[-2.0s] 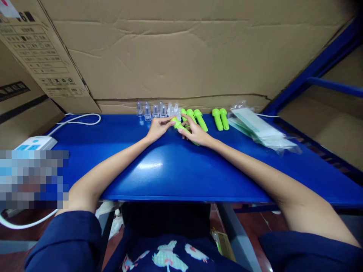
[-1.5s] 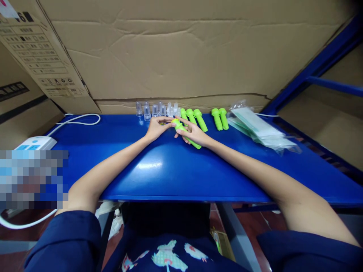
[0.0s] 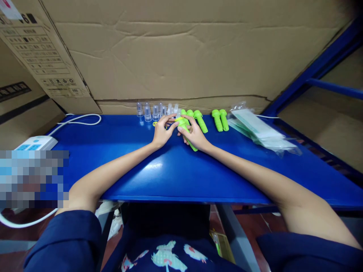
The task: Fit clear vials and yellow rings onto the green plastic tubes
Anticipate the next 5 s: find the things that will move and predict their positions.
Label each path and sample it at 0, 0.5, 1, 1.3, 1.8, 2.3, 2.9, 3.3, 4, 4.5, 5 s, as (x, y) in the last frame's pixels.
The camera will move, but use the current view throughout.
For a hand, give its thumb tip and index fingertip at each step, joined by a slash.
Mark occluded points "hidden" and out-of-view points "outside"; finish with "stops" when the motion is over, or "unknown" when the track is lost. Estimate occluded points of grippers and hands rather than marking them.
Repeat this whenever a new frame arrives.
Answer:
green plastic tube: (188, 134) (188, 133) (188, 134) (188, 133) (184, 135) (169, 128) (172, 131) stops
left hand: (180, 122)/(178, 116) (181, 125)/(181, 116) (181, 126)/(182, 118) (181, 126)/(183, 118) (181, 125)/(182, 117) (168, 116)/(167, 111) (167, 120)/(168, 118) stops
right hand: (177, 128)/(179, 117) (179, 125)/(183, 116) (179, 125)/(184, 120) (179, 125)/(184, 118) (181, 125)/(185, 121) (165, 121)/(172, 113) (167, 122)/(171, 116) (168, 122)/(172, 117) (168, 121)/(175, 117) stops

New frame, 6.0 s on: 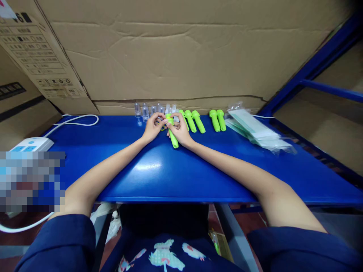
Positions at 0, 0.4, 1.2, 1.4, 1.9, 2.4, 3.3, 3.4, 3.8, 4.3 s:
right hand: (165, 123)/(171, 118) (165, 122)/(172, 118) (171, 118)/(170, 119) (171, 117)/(172, 117) (172, 116)/(173, 117) (172, 115)/(172, 120) (168, 120)/(170, 118) (168, 120)/(170, 118) (166, 119)/(174, 118) (171, 116)/(170, 121)

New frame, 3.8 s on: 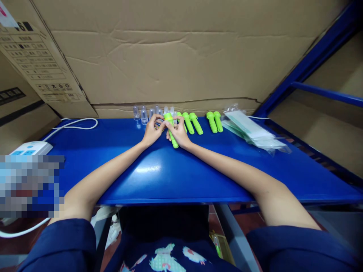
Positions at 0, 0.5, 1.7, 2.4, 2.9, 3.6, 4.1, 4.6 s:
left hand: (168, 121)/(163, 119) (167, 121)/(166, 120) (168, 122)/(165, 121) (168, 121)/(166, 121) (168, 121)/(165, 122) (165, 117)/(164, 128) stops
right hand: (165, 122)/(173, 120) (170, 118)/(168, 123) (168, 121)/(171, 121) (167, 121)/(169, 120) (166, 121)/(173, 120) (165, 122)/(171, 121) (165, 122)/(166, 115) (165, 123)/(167, 113)

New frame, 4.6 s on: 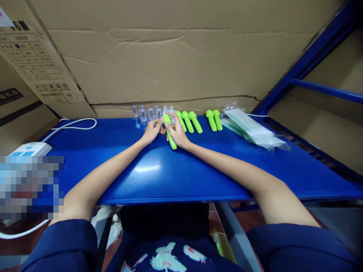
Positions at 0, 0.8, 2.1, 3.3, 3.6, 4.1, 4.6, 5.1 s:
green plastic tube: (170, 131) (170, 132) (204, 115) (202, 121) (202, 122) (203, 126) stops
left hand: (164, 117)/(163, 129) (165, 116)/(163, 126) (164, 115)/(166, 124) (141, 107)/(141, 110) (141, 111)/(140, 106) (143, 117)/(143, 110) (144, 119)/(143, 110) (145, 122)/(143, 110)
right hand: (164, 122)/(166, 112) (164, 121)/(165, 112) (199, 109)/(204, 101) (202, 110)/(204, 107) (197, 110)/(195, 110) (191, 115)/(191, 114) (194, 117)/(196, 113) (188, 120)/(192, 113)

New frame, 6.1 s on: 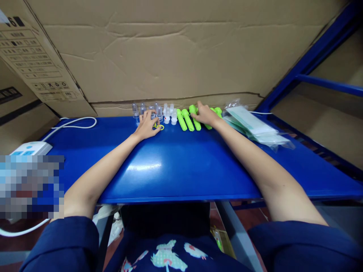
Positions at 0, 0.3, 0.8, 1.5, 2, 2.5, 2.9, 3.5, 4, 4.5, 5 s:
green plastic tube: (195, 118) (195, 111) (193, 102) (166, 129) (168, 130) (168, 130) (169, 132) (171, 135) (173, 130) stops
yellow ring: (161, 127) (160, 127) (158, 118) (155, 116) (156, 119) (156, 119) (157, 120) (159, 122) (167, 114) (169, 112) hidden
left hand: (161, 128)/(159, 126) (162, 130)/(160, 126) (156, 113)/(157, 116) (158, 113)/(157, 118) (160, 115)/(161, 119) (161, 116)/(161, 117) (162, 118)/(160, 119) (161, 122)/(160, 114) (168, 117)/(169, 111) stops
right hand: (191, 115)/(195, 106) (191, 107)/(196, 96) (193, 100)/(197, 86) (165, 128)/(159, 117) (164, 129)/(160, 119) (164, 128)/(162, 118) (164, 130)/(161, 120) (164, 134)/(157, 120) (166, 125)/(166, 112) (167, 122)/(170, 109) (166, 123)/(167, 111)

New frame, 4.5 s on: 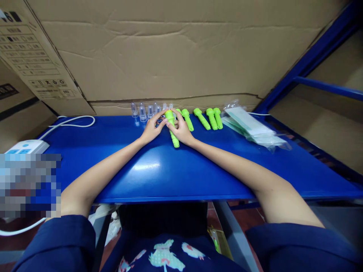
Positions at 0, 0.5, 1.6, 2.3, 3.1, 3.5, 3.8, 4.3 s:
green plastic tube: (172, 129) (172, 130) (172, 130) (172, 131) (161, 130) stops
left hand: (169, 119)/(170, 111) (168, 120)/(170, 113) (169, 118)/(169, 112) (176, 139)/(170, 115) (170, 122)/(167, 116) (171, 124)/(166, 117) (172, 123)/(166, 119) (172, 123)/(164, 120)
right hand: (165, 122)/(169, 109) (165, 123)/(166, 111) (165, 123)/(168, 111) (169, 120)/(168, 112) (169, 119)/(167, 116) (168, 118)/(169, 117) stops

